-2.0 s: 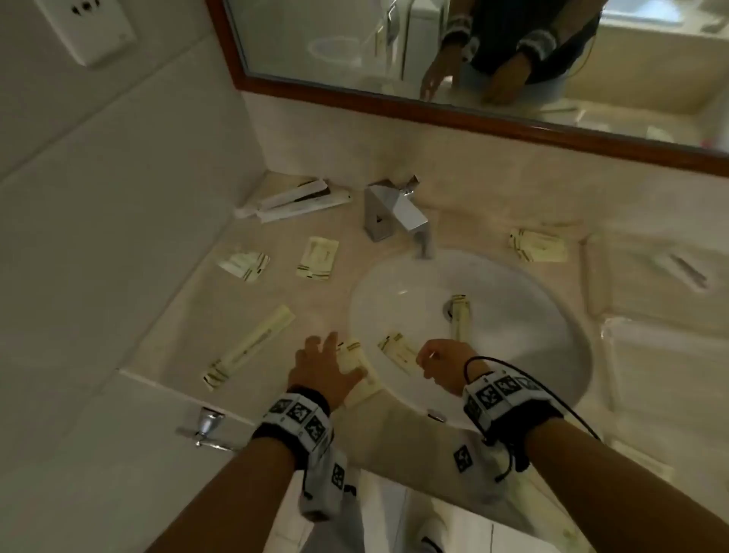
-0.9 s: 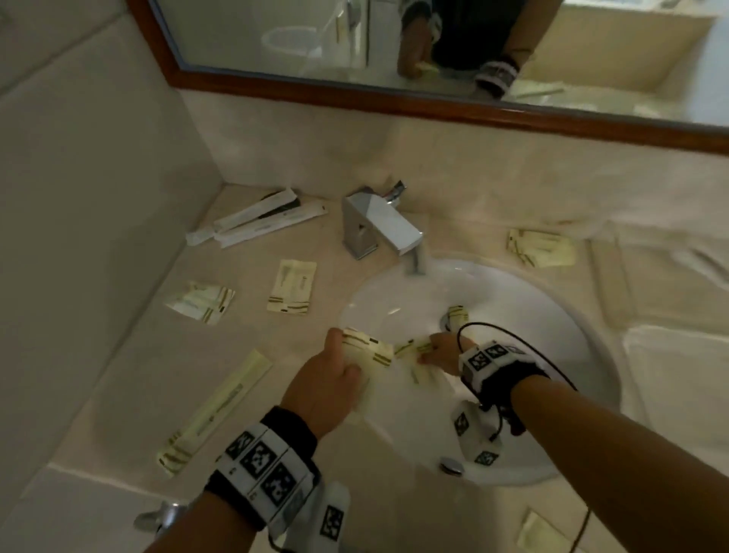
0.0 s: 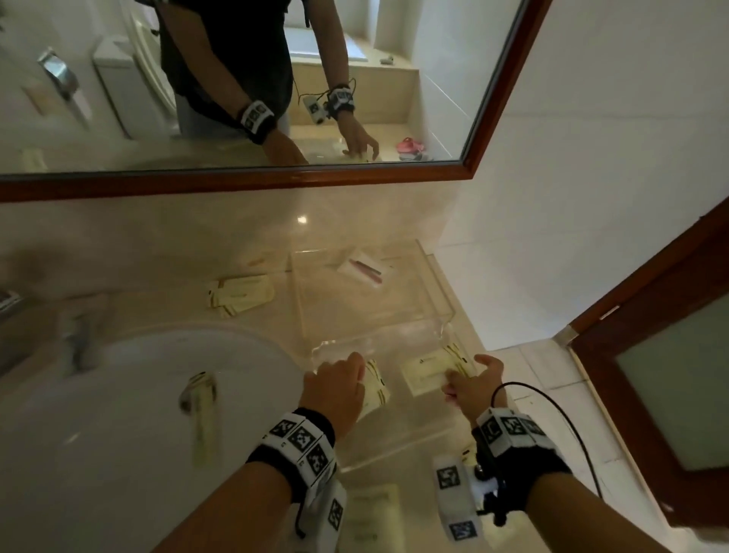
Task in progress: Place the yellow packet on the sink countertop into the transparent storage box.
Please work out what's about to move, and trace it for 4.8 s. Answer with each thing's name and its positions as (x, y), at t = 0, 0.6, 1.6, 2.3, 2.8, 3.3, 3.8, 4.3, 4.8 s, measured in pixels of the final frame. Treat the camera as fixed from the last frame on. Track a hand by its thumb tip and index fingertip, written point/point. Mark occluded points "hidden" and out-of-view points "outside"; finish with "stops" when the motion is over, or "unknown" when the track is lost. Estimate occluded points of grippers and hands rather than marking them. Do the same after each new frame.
small yellow packet: (435, 369) (414, 358) (420, 353) (420, 353) (420, 353) hidden hidden hidden hidden
small yellow packet: (371, 519) (371, 519) (371, 519) (369, 519) (379, 372) (377, 368) (367, 369) stops
small yellow packet: hidden hidden (469, 485) (475, 471) (448, 372) (420, 354) (418, 348) (434, 358) (434, 358)
left hand: (355, 378)/(360, 373) (368, 389)/(368, 363) outside/(352, 507) (343, 552)/(342, 551) (371, 390)/(368, 389) (364, 376)/(372, 353) (349, 369)/(347, 343) (199, 331)/(197, 313) (221, 299)/(228, 276)
right hand: (451, 372)/(472, 356) (414, 383)/(402, 353) (461, 511)/(463, 513) (472, 503)/(491, 480) (452, 377)/(460, 381) (423, 360)/(422, 369) (406, 346)/(405, 372) (273, 338)/(268, 347) (264, 337)/(258, 341)

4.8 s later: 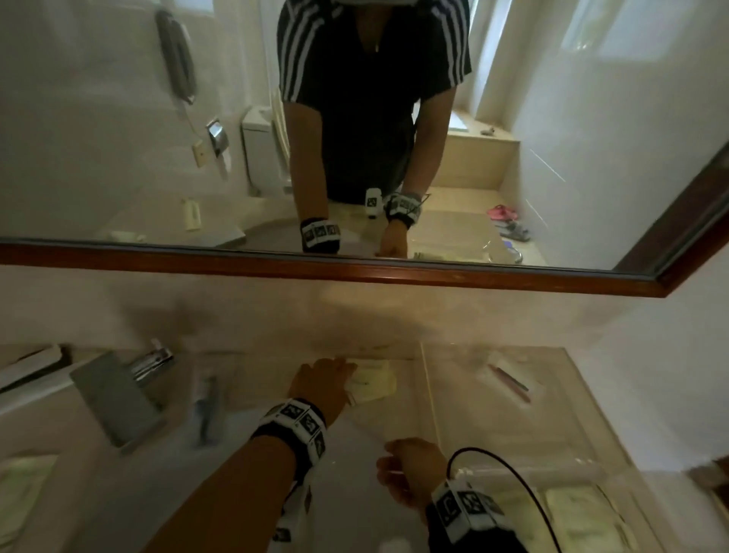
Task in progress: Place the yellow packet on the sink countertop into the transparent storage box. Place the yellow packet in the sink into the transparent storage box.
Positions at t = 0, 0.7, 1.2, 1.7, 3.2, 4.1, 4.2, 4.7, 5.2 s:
small yellow packet: (367, 375) (328, 369) (308, 395) (484, 488) (523, 517) hidden hidden hidden hidden
small yellow packet: (374, 384) (365, 378) (365, 390) (553, 485) (582, 509) (593, 521) stops
left hand: (346, 386)/(353, 358) (287, 377)/(311, 351) (256, 437)/(285, 401) (435, 523)/(451, 490) (501, 535)/(505, 501) outside outside outside outside
right hand: (390, 445)/(384, 450) (354, 399)/(378, 395) (363, 408)/(369, 398) (564, 509)/(572, 510) (574, 538)/(566, 508) (364, 506)/(365, 526) (297, 527)/outside outside outside/(77, 461)

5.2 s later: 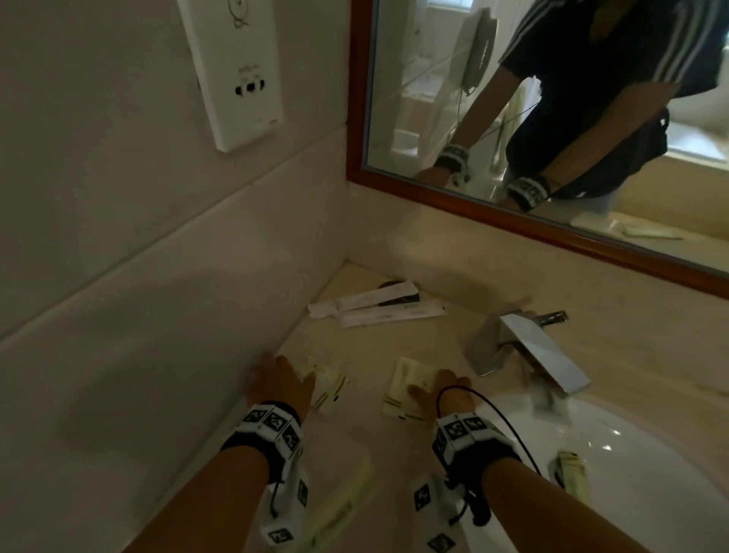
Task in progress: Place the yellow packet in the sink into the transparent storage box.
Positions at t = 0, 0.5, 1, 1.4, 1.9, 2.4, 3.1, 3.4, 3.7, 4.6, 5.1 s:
small yellow packet: (320, 383) (356, 404) (644, 532) outside outside outside outside outside outside stops
small yellow packet: (410, 389) (421, 400) (720, 540) outside outside outside outside outside outside stops
left hand: (311, 370)/(277, 358) (350, 389)/(351, 370) (675, 513)/(679, 516) outside outside outside outside outside outside (397, 502)/(386, 461) (324, 527)/(317, 485)
right hand: (406, 389)/(438, 378) (424, 391)/(437, 385) outside outside outside outside outside outside outside (576, 509)/(570, 519) (449, 488)/(434, 485)

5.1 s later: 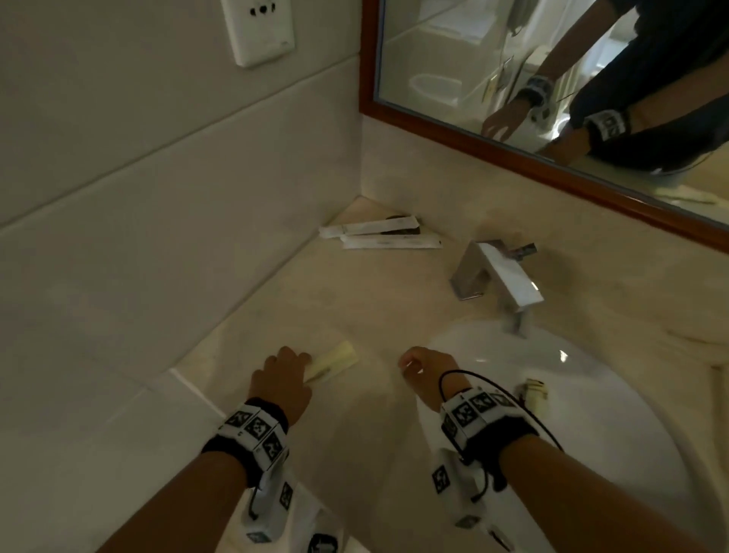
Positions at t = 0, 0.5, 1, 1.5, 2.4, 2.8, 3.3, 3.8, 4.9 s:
long yellow packet: (313, 369) (294, 376) (502, 381) outside outside outside outside outside hidden
left hand: (309, 381)/(308, 356) (272, 393)/(258, 375) (451, 359)/(457, 360) outside outside outside outside outside outside
right hand: (406, 364)/(398, 365) (344, 363)/(340, 356) (560, 403)/(560, 400) outside outside outside outside outside outside

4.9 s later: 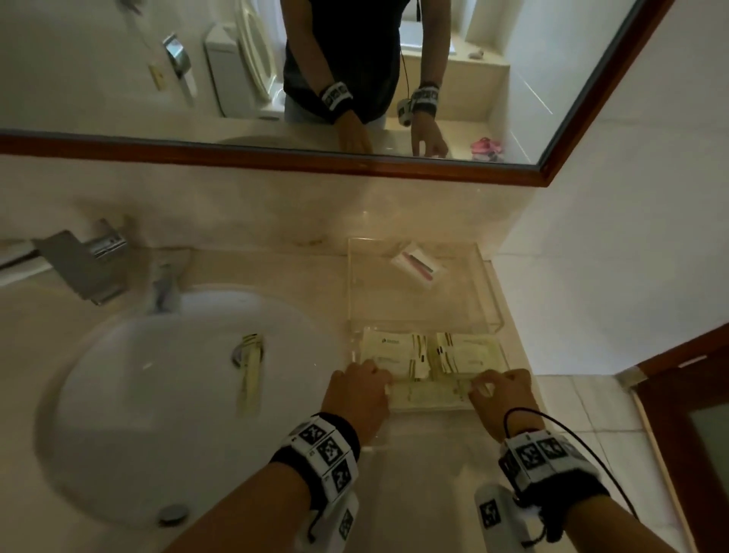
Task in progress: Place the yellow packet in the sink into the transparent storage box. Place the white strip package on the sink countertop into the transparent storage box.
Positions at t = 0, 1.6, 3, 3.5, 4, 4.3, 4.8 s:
long yellow packet: (249, 374) (247, 356) (419, 392) stops
left hand: (381, 387)/(389, 375) (229, 374)/(229, 354) (407, 376)/(416, 345) (350, 356)/(351, 329) outside outside outside
right hand: (472, 392)/(476, 386) (253, 332)/(266, 320) (460, 381)/(463, 363) (388, 345)/(390, 329) (38, 365)/(43, 360) outside (6, 295)/outside

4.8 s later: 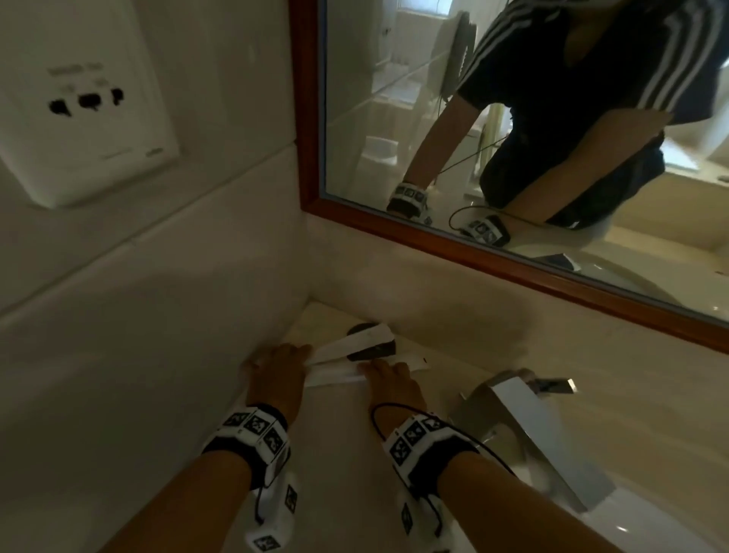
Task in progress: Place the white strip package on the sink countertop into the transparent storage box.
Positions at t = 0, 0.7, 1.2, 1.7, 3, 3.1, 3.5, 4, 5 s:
white strip package: (342, 345) (365, 472) outside outside outside outside outside hidden hidden
white strip package: (362, 371) outside outside outside outside outside outside hidden hidden
clear packet with razor: (551, 453) (551, 453) (551, 453) (551, 453) (551, 453) (551, 453) (551, 453) (551, 453) (582, 500)
left hand: (298, 365)/(307, 342) outside/(324, 536) outside outside outside outside outside outside/(643, 528) (570, 531)/(575, 527)
right hand: (374, 393)/(361, 362) outside outside outside outside outside outside outside (604, 470)/(604, 484)

